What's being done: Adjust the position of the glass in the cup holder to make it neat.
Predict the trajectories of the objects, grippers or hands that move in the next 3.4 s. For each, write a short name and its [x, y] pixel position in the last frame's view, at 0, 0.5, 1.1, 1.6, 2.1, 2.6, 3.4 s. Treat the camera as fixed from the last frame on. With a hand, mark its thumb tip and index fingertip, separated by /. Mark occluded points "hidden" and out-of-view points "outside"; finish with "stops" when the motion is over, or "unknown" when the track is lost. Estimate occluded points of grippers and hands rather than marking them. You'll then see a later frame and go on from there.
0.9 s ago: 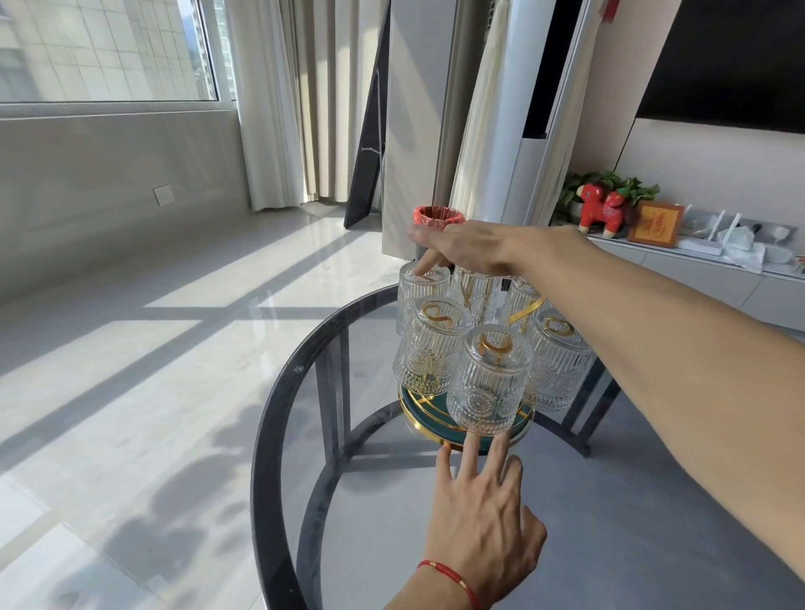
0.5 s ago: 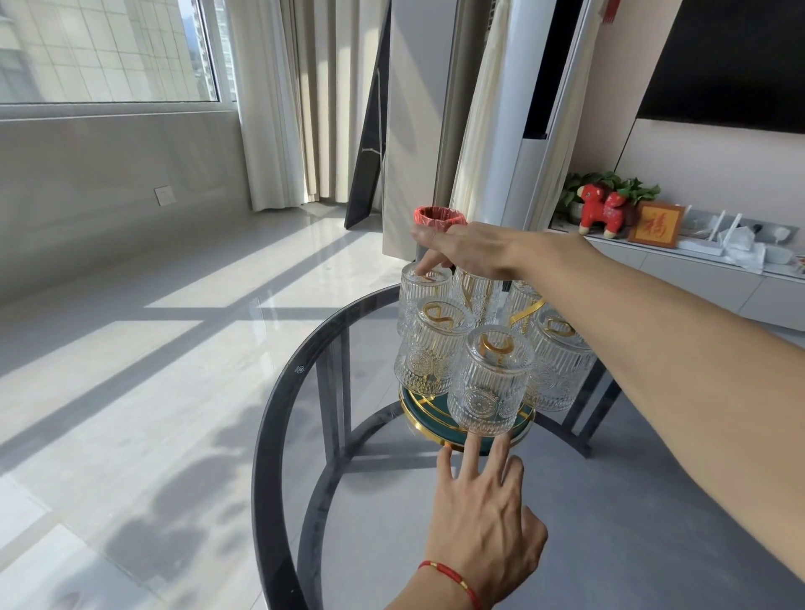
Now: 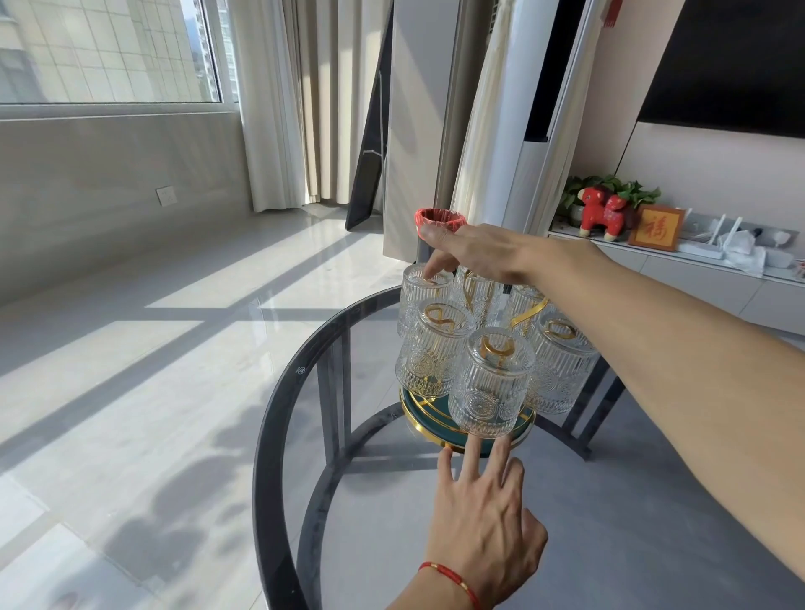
right hand: [422, 223]/[424, 281] [440, 219]/[434, 267] [425, 233]/[427, 280] [470, 326]/[448, 306] [422, 360]/[411, 312] [429, 363]/[409, 312] [456, 364]/[423, 310]

